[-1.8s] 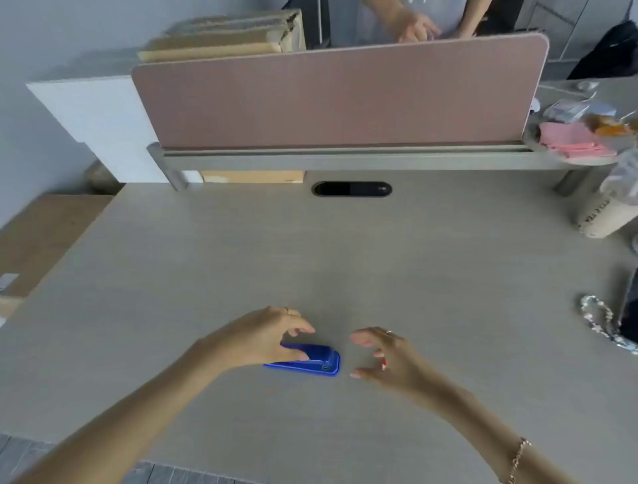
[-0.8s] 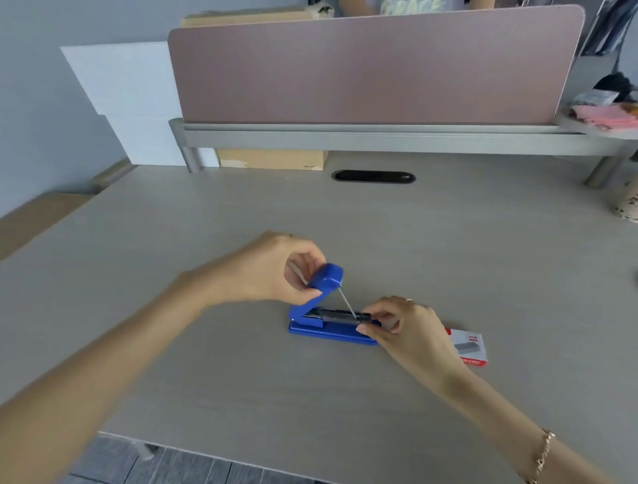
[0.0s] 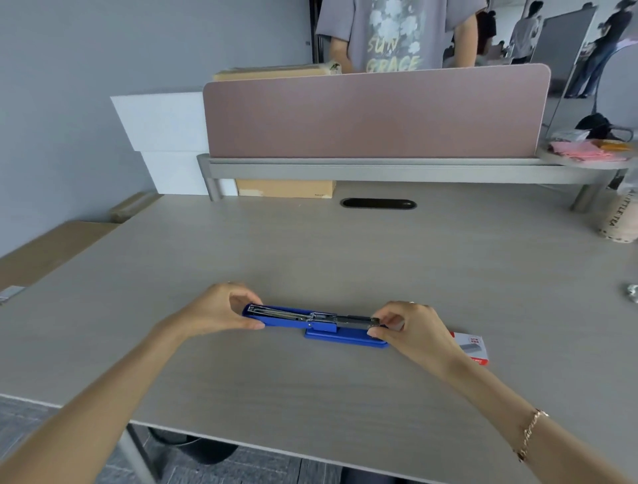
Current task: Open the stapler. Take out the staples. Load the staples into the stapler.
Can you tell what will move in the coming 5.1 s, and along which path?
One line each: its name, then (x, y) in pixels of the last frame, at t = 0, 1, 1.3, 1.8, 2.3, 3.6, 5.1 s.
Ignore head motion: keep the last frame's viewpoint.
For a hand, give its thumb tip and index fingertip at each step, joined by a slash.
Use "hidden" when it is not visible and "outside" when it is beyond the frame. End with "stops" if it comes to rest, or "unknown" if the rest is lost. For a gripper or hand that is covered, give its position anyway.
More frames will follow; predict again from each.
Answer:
blue stapler: (321, 324) (335, 342) stops
red and white staple box: (471, 348) (456, 347) (457, 346) (457, 348) (456, 348) (455, 348) (477, 348)
strip of metal staples: hidden hidden hidden hidden (421, 340) (419, 340) (367, 318)
left hand: (261, 329)/(263, 313) (434, 355)/(426, 326) (443, 357)/(431, 335) (443, 359)/(429, 337) (417, 352)/(409, 337) (425, 328)/(416, 326) (367, 321)/(362, 312)
right hand: (370, 329)/(373, 324) (471, 367)/(469, 340) (473, 364)/(469, 341) (477, 366)/(471, 343) (482, 365)/(477, 344) (480, 362)/(477, 340) (372, 321)/(370, 312)

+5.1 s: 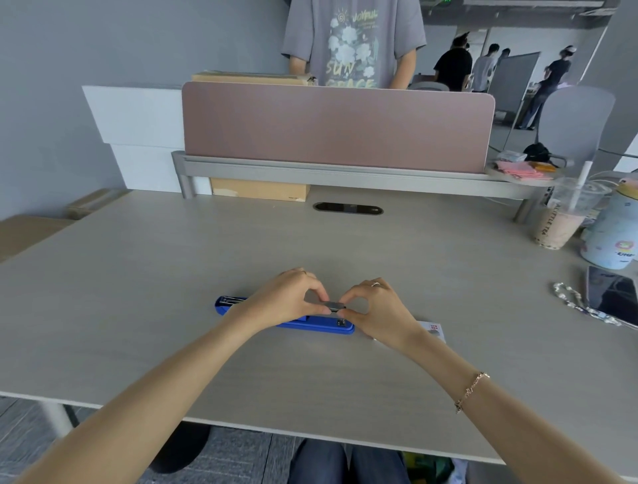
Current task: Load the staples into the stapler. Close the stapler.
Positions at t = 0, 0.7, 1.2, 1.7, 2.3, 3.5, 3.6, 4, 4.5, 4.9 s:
blue stapler: (304, 322) (304, 322) (288, 317) (287, 318) (303, 316) (326, 314) (324, 314) (320, 315) (318, 320) (318, 322)
left hand: (334, 309)/(330, 301) (322, 313)/(328, 304) (240, 321)/(247, 306) (235, 307)/(238, 299) (280, 278)/(284, 258) (313, 313)/(318, 296) (312, 314)/(317, 297) (313, 317)/(319, 301) (313, 316)/(318, 302) (309, 315)/(313, 298)
right hand: (339, 308)/(338, 301) (341, 310)/(340, 305) (343, 327)/(345, 309) (343, 328)/(345, 317) (342, 330)/(345, 316) (339, 306)/(339, 285) (339, 306)/(338, 288) (341, 312)/(340, 298) stops

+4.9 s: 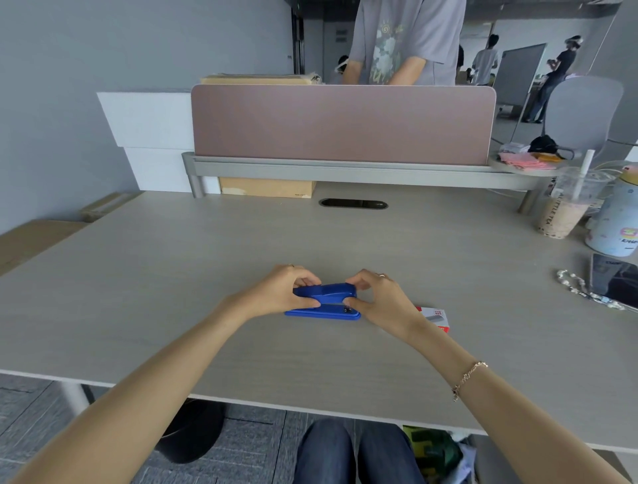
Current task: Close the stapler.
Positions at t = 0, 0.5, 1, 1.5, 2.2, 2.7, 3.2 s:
blue stapler: (325, 301) (324, 301) (335, 286) (361, 237) (374, 203) (371, 203) (370, 206)
left hand: (317, 303)/(321, 287) (303, 308)/(309, 296) (316, 291)/(319, 281) (345, 243)/(348, 236) (363, 207)/(363, 203) stops
right hand: (348, 297)/(346, 285) (345, 317)/(346, 299) (357, 299)/(356, 284) (381, 248)/(380, 237) (390, 212)/(392, 206) (386, 211)/(388, 207) (383, 216)/(387, 213)

